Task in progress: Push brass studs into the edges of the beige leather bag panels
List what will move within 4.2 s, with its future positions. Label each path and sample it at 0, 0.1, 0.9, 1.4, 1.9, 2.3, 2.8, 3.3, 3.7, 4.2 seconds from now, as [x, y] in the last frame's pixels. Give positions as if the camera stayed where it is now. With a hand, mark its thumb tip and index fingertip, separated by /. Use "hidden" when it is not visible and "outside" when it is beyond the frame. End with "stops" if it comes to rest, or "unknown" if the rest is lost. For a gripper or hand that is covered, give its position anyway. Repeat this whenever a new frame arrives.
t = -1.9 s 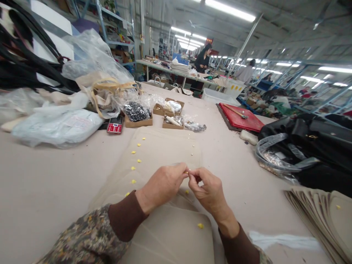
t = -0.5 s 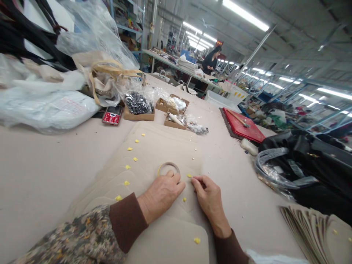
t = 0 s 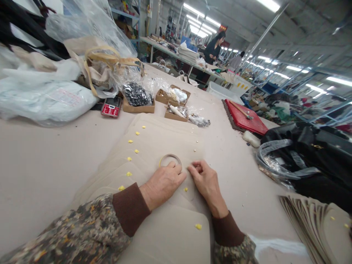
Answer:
roll of yellow tape: [171, 165] [171, 166] [171, 165] [170, 151] [169, 156] [172, 164] [180, 168] [180, 168] [175, 167] [172, 165]
beige leather panel: [159, 176] [159, 176] [159, 176] [159, 176] [159, 181] [158, 188] [160, 192] stops
small piece of yellow tape: [190, 168] [190, 168] [190, 168] [190, 168] [190, 177] [188, 186] [188, 191] stops
left hand: [178, 178]/[179, 180] [179, 179]/[179, 181] [179, 179]/[179, 182] [176, 162]/[180, 164] [175, 166]/[177, 169] [179, 172]/[183, 173] [188, 180]/[196, 169] [188, 177]/[186, 184] [184, 177]/[185, 181] [181, 181]/[180, 183]
right hand: [192, 167]/[193, 168] [192, 173]/[194, 175] [188, 189]/[188, 192] [189, 194]/[184, 199] [194, 179]/[189, 179] [194, 185]/[189, 186] [196, 182]/[190, 182] [199, 182]/[193, 181] [199, 176]/[198, 180] [193, 176]/[192, 182]

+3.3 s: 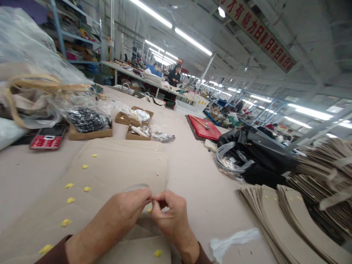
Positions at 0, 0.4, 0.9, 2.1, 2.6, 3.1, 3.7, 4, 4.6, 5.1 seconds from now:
roll of yellow tape: [136, 193] [133, 193] [133, 191] [135, 189] [138, 191] [141, 184] [134, 186] [133, 186] [135, 184] [140, 186]
small piece of yellow tape: hidden hidden hidden hidden hidden [161, 186] [156, 182] [157, 182] [154, 193] [151, 204]
left hand: [146, 200]/[145, 208] [144, 201]/[145, 205] [142, 207]/[142, 209] [143, 198]/[152, 180] [147, 201]/[152, 197] [150, 193]/[149, 198] [145, 199]/[144, 201] [143, 198]/[143, 201] [143, 194]/[147, 196] [150, 195]/[156, 186]
right hand: [157, 202]/[151, 203] [160, 195]/[161, 200] [156, 197]/[156, 204] [158, 200]/[154, 203] [158, 199]/[151, 205] [161, 184]/[162, 189] [158, 182]/[157, 183] [160, 186]/[159, 188] [154, 198]/[154, 206] [157, 193]/[151, 197]

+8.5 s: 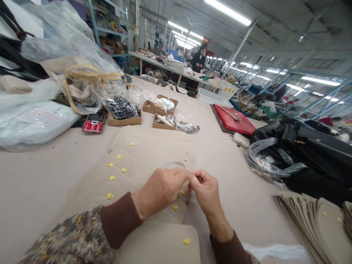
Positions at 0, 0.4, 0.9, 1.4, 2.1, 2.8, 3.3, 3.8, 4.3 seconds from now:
roll of yellow tape: [174, 172] [167, 170] [165, 171] [165, 170] [159, 163] [155, 154] [161, 164] [170, 169] [167, 168]
beige leather panel: hidden [155, 179] [155, 179] [155, 179] [155, 179] [154, 186] [152, 200] stops
small piece of yellow tape: hidden [188, 171] [187, 170] [187, 169] [187, 168] [184, 176] [180, 198] stops
left hand: [183, 179]/[182, 185] [174, 183]/[175, 185] [172, 184]/[174, 187] [171, 182]/[174, 186] [166, 174]/[170, 175] [159, 162]/[163, 165] [167, 174]/[172, 172] [179, 181]/[185, 172] [177, 182]/[178, 189]
right hand: [189, 176]/[188, 181] [188, 169]/[189, 175] [189, 169]/[190, 171] [186, 168]/[185, 170] [191, 174]/[190, 168] [189, 176]/[186, 171] [190, 185]/[186, 184] [187, 182]/[181, 182] [185, 177]/[184, 182]

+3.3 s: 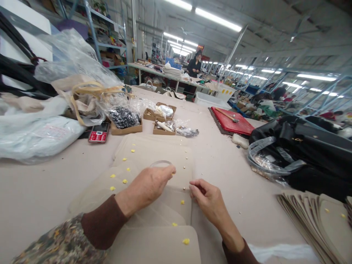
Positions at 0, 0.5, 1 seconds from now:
roll of yellow tape: [162, 169] [170, 173] [168, 173]
left hand: [168, 178]/[173, 176] [179, 184]/[185, 175] [177, 185]/[179, 192]
right hand: [190, 188]/[187, 187] [187, 184]/[181, 185] [185, 180]/[184, 185]

